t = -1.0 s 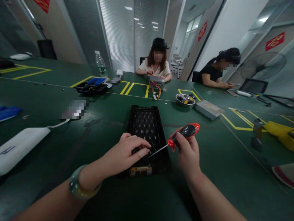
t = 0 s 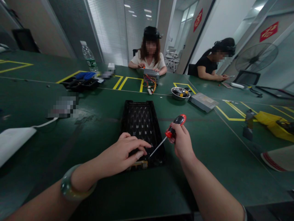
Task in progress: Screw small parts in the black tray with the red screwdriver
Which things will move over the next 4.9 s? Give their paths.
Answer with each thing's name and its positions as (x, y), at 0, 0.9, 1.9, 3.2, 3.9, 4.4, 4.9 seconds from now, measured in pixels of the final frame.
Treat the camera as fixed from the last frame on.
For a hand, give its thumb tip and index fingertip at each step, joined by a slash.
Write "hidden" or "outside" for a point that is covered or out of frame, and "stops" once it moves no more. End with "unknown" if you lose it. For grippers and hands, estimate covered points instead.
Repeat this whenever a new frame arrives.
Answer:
red and black screwdriver: (172, 131) (172, 132) (172, 131) (174, 131) (178, 137) (171, 139) (171, 137)
left hand: (143, 153)/(152, 147) (143, 153)/(153, 148) (143, 154)/(152, 148) (145, 158)/(155, 152) (146, 162)/(155, 153) (148, 159)/(155, 150) (148, 162)/(149, 160)
right hand: (171, 123)/(173, 128) (172, 123)/(172, 128) (173, 124)/(172, 127) (174, 124)/(173, 127) (167, 137)/(173, 127) (157, 150)/(172, 116) (166, 141)/(173, 120)

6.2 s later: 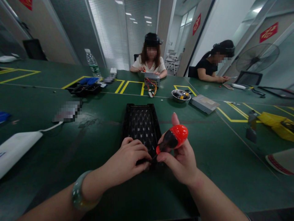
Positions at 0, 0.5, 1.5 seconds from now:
red and black screwdriver: hidden (169, 141) (154, 133)
left hand: (149, 163)/(150, 162) (149, 163)/(151, 162) (143, 152)/(150, 152)

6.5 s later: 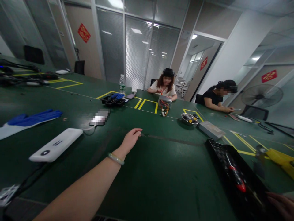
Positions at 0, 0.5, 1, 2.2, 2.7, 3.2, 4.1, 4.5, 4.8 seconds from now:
red and black screwdriver: hidden hidden (197, 156) (150, 140) stops
black plastic tray: hidden hidden (204, 162) (151, 145) stops
small yellow circuit board: hidden hidden (207, 172) (154, 150) (154, 153) (157, 150) (150, 154) hidden hidden
left hand: (140, 133)/(142, 131) (140, 133)/(142, 131) (140, 133)/(142, 131) (142, 133)/(142, 128) (152, 145)/(151, 146) (155, 154)/(152, 154) (146, 133)/(147, 133) (142, 130)/(144, 130) (142, 130)/(144, 129)

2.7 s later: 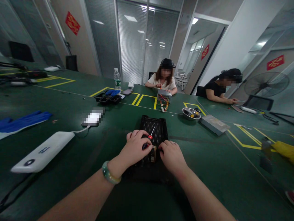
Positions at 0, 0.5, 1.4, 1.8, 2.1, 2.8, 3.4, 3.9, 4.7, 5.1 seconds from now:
red and black screwdriver: (150, 139) (150, 139) (150, 139) (150, 139) (150, 139) (150, 139) (150, 139) (150, 139) (150, 139) (149, 145)
small yellow circuit board: (153, 153) (157, 151) (149, 157) hidden hidden hidden (139, 176) (139, 176) (144, 185) (149, 186)
left hand: (151, 146)/(150, 147) (154, 155)/(152, 155) (143, 133)/(145, 133) (139, 130)/(142, 129) (139, 129)/(141, 129) (140, 130)/(143, 129) (140, 131)/(142, 129) (140, 132)/(142, 129) (140, 140)/(143, 131) (140, 141)/(143, 131)
right hand: (162, 150)/(160, 150) (162, 151)/(160, 149) (150, 161)/(149, 155) (152, 159)/(147, 159) (147, 174)/(147, 165) (138, 176)/(134, 168) (145, 173)/(143, 175) (146, 173)/(145, 177) (149, 181)/(147, 185) (157, 152)/(145, 144)

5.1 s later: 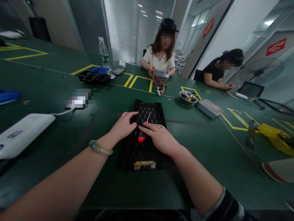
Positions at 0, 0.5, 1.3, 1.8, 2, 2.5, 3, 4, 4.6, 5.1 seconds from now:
red and black screwdriver: (144, 127) (156, 127) (170, 120) (191, 124) (184, 129) (181, 127) (181, 126) (173, 134) (166, 137) (167, 136)
small yellow circuit board: (144, 165) (144, 165) (151, 166) (146, 166) stops
left hand: (134, 123)/(138, 113) (147, 131)/(147, 131) (150, 165)/(154, 168) (152, 165)/(156, 166) (152, 146)/(156, 146) (150, 146)/(152, 140) (152, 152)/(151, 151) (138, 155)/(143, 156) (134, 157)/(139, 161) (135, 159)/(136, 159)
right hand: (152, 134)/(140, 127) (156, 131)/(154, 123) (173, 115)/(172, 117) (198, 110)/(193, 119) (184, 115)/(183, 123) (185, 114)/(182, 122) (189, 113)/(184, 120) (175, 124)/(173, 127) (165, 128)/(165, 133) (166, 126)/(166, 130)

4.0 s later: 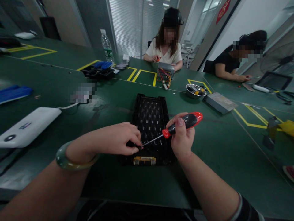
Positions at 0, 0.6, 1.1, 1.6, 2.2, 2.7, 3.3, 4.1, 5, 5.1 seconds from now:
red and black screwdriver: (174, 129) (166, 133) (167, 131) (164, 131) (162, 129) (162, 129) (165, 133) (160, 131) (158, 133) (158, 135)
left hand: (137, 150)/(142, 151) (133, 152)/(139, 156) (134, 154)/(136, 154) (133, 154)/(132, 158) (132, 153)/(130, 156) (133, 152)/(131, 155) (133, 152)/(132, 156) (134, 152)/(133, 154) stops
right hand: (177, 118)/(175, 122) (165, 122)/(165, 128) (166, 120)/(166, 124) (163, 120)/(165, 125) (161, 118)/(164, 124) (160, 117)/(162, 122) (160, 124)/(163, 130) (146, 140)/(159, 125) (146, 145)/(157, 124) (145, 147)/(150, 129)

